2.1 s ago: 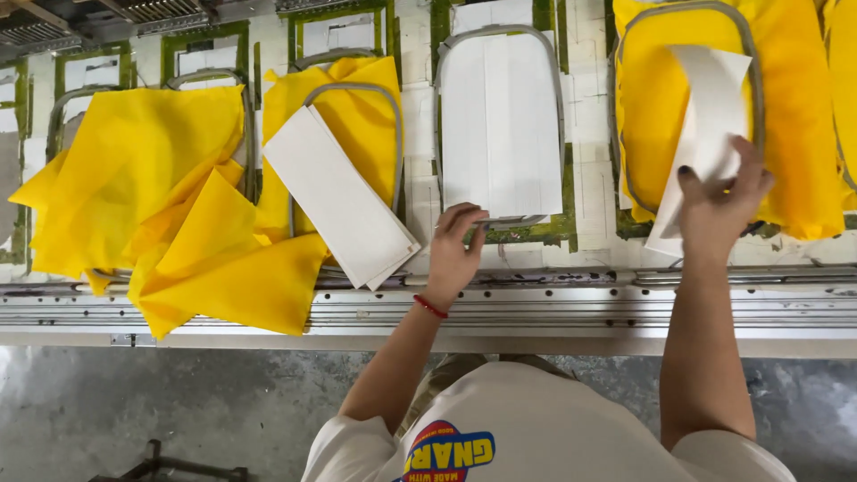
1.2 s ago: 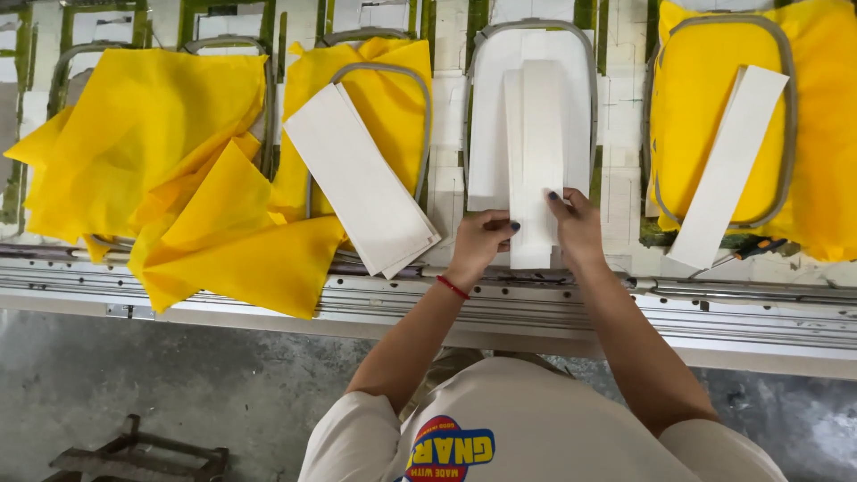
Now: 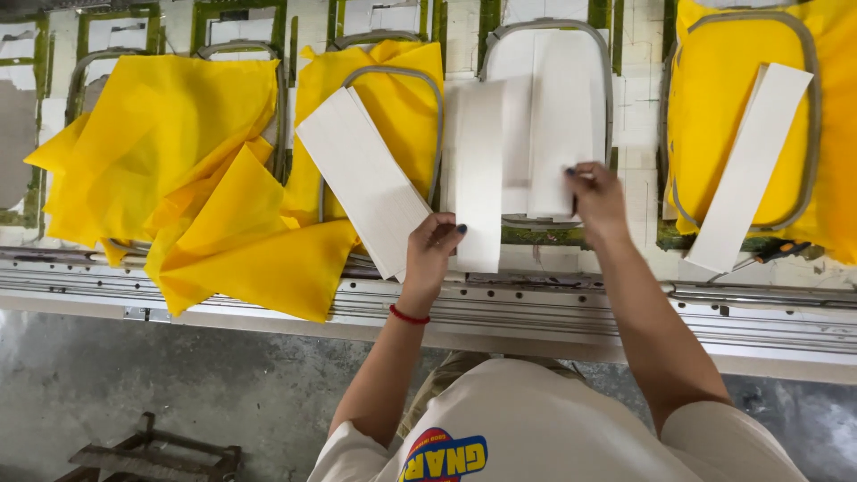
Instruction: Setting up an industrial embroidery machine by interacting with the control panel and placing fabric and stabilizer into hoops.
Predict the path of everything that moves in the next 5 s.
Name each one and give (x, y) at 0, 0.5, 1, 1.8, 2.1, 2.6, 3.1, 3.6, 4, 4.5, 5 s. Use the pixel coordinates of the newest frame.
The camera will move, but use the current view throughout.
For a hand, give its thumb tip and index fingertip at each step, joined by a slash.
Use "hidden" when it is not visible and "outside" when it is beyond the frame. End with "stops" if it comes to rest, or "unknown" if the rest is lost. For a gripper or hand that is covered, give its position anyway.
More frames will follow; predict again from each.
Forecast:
white stabilizer strip: (477, 177) (452, 187) (448, 188) (587, 203) (744, 152) hidden hidden hidden hidden (749, 155) (749, 155)
white stabilizer strip: (562, 127) (519, 129) (518, 125) (537, 121) stops
stack of wide white stabilizer sheets: (364, 181) (364, 181) (364, 181) (364, 181) (364, 181) (364, 181) (369, 177) (249, 206) (293, 170) stops
yellow fabric piece: (250, 241) (250, 241) (250, 241) (250, 241) (250, 241) (250, 241) (251, 232) (176, 241) (257, 255) (429, 264) (499, 279)
left hand: (462, 228)/(461, 222) (440, 237)/(440, 232) (438, 239)/(438, 233) (547, 276)/(556, 268) (548, 280)/(555, 274) (422, 262)/(404, 238) (301, 267)/(304, 261) (140, 238)/(132, 208) (350, 261)/(355, 239) (557, 288)/(569, 259) (444, 250)/(440, 232)
right hand: (568, 171)/(568, 173) (530, 167)/(532, 170) (532, 167)/(536, 169) (608, 213)/(620, 188) (743, 178)/(767, 164) (512, 210)/(507, 186) (419, 212)/(405, 197) (268, 249)/(248, 198) (355, 205)/(367, 175) (548, 224)/(546, 207) (605, 220)/(607, 189)

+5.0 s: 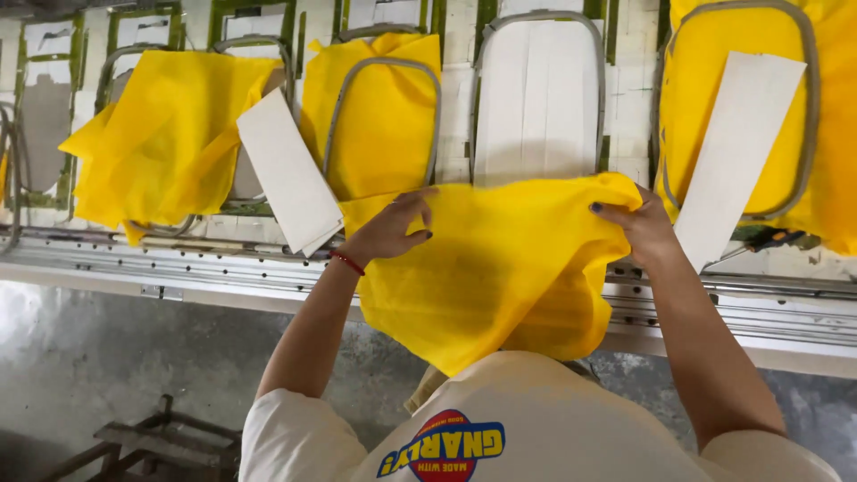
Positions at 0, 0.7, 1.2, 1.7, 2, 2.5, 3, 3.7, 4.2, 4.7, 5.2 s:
yellow fabric piece: (489, 268) (518, 262) (472, 147) (476, 140) (467, 130) (467, 133) (468, 133) (471, 142) (471, 146) (470, 144) (469, 126)
grey inner embroidery hoop: (382, 137) (382, 137) (370, 100) (359, 68) (314, 119) outside (537, 106) (538, 127) stops
left hand: (434, 239)/(430, 221) (407, 220)/(410, 211) (350, 69)/(343, 72) (348, 84)/(338, 82) (305, 77)/(311, 73) (144, 12)/(180, 62) (507, 200)/(510, 203) (476, 47)/(474, 23) (472, 43)/(476, 43) (470, 42)/(476, 48) (478, 79)/(472, 61)
right hand: (591, 210)/(593, 179) (641, 194)/(667, 185) (598, 52)/(618, 44) (597, 47)/(593, 32) (596, 44)/(597, 23) (596, 47)/(591, 29) (596, 52)/(595, 27) (590, 43)/(594, 23) (592, 39)/(586, 31) (612, 24)/(613, 21) (628, 78)/(624, 65)

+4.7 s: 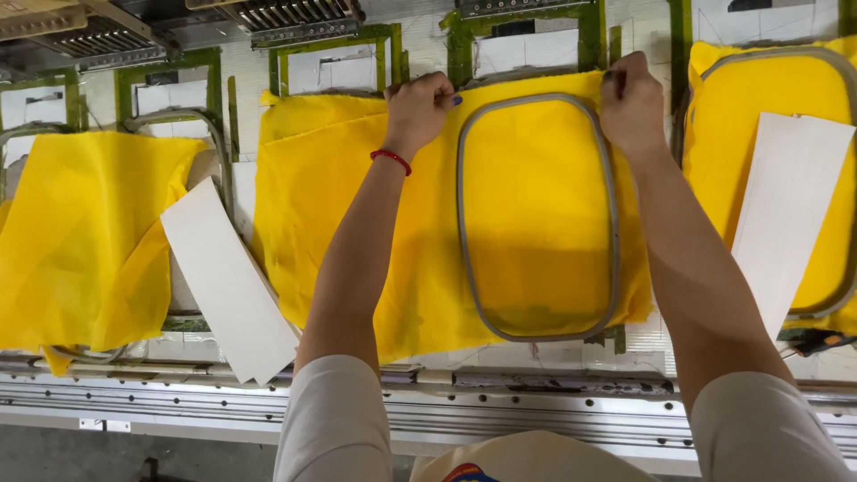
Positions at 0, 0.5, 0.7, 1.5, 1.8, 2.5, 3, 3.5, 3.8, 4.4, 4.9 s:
yellow fabric piece: (453, 221) (450, 216) (441, 222) (435, 213) (437, 212) (439, 211) (442, 206) (443, 206) (442, 204) (429, 206) (429, 206)
grey inner embroidery hoop: (538, 217) (538, 217) (538, 217) (538, 217) (538, 217) (531, 213) (531, 204) (531, 204) (531, 204) (528, 199) (527, 194)
left hand: (442, 97)/(449, 105) (456, 159)/(447, 139) (460, 298)/(439, 262) (370, 269)/(361, 273) (363, 279)/(357, 265) (466, 283)/(452, 249) (448, 125)/(441, 92) (434, 85)/(447, 87) (442, 76)/(445, 64) (457, 168)/(456, 139) (458, 160)/(458, 153)
right hand: (611, 75)/(613, 71) (637, 149)/(632, 134) (631, 268)/(635, 242) (619, 307)/(614, 296) (609, 310)/(609, 300) (590, 299)/(605, 260) (632, 123)/(633, 100) (608, 77)/(610, 71) (610, 71)/(608, 65) (601, 160)/(602, 136) (594, 161)/(593, 158)

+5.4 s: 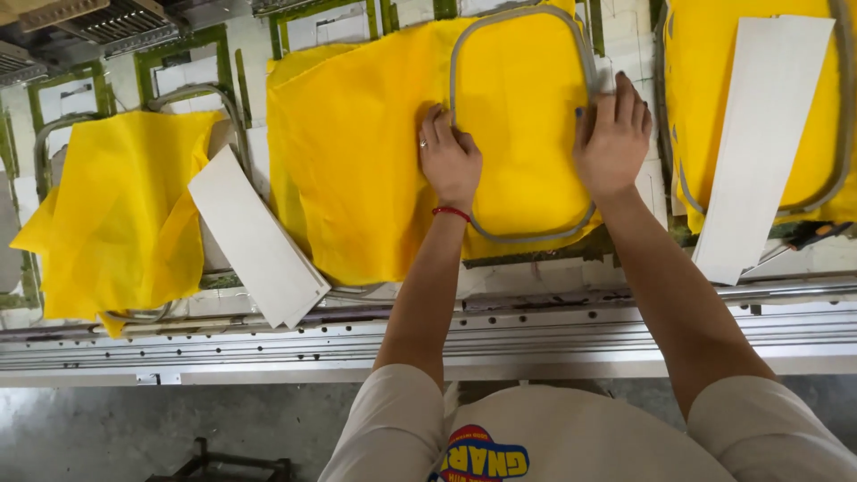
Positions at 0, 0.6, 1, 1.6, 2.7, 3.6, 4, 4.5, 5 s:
left hand: (454, 126)/(451, 111) (475, 145)/(449, 118) (491, 139)/(456, 114) (524, 175)/(529, 135) (499, 167)/(512, 145) (293, 110)/(290, 86) (339, 70)/(350, 39) (340, 71)/(346, 52) (337, 61)/(313, 64)
right hand: (588, 103)/(596, 96) (548, 147)/(590, 103) (549, 151)/(579, 109) (545, 163)/(563, 122) (549, 165)/(561, 130) (427, 287)/(418, 290) (398, 260)/(404, 277) (403, 265)/(405, 266) (453, 256)/(454, 255)

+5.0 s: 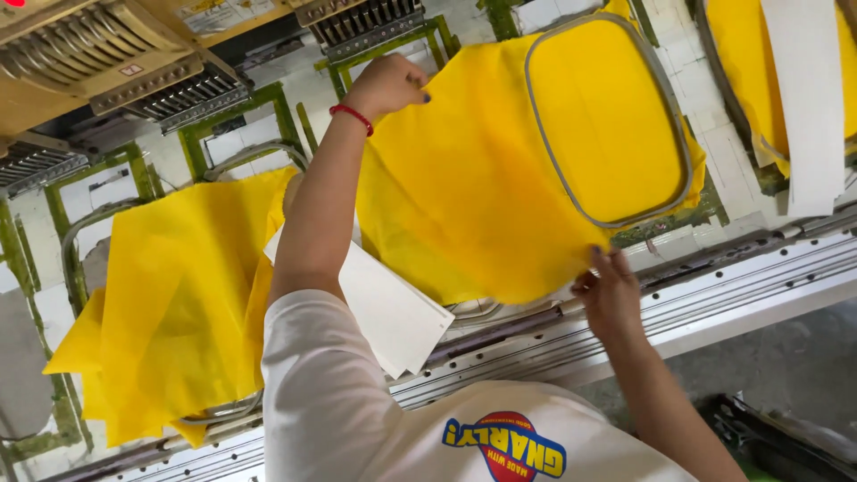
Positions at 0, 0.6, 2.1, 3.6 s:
stack of wide white stabilizer sheets: (382, 301) (382, 301) (382, 301) (292, 366)
yellow fabric piece: (529, 154) (586, 130) (580, 128) (566, 160)
left hand: (429, 94)/(411, 99) (521, 45)/(518, 24) (501, 57)/(515, 28) (307, 336)/(270, 325)
right hand: (594, 252)/(592, 252) (623, 266)/(619, 265) (550, 266)/(555, 241) (531, 297)/(520, 280)

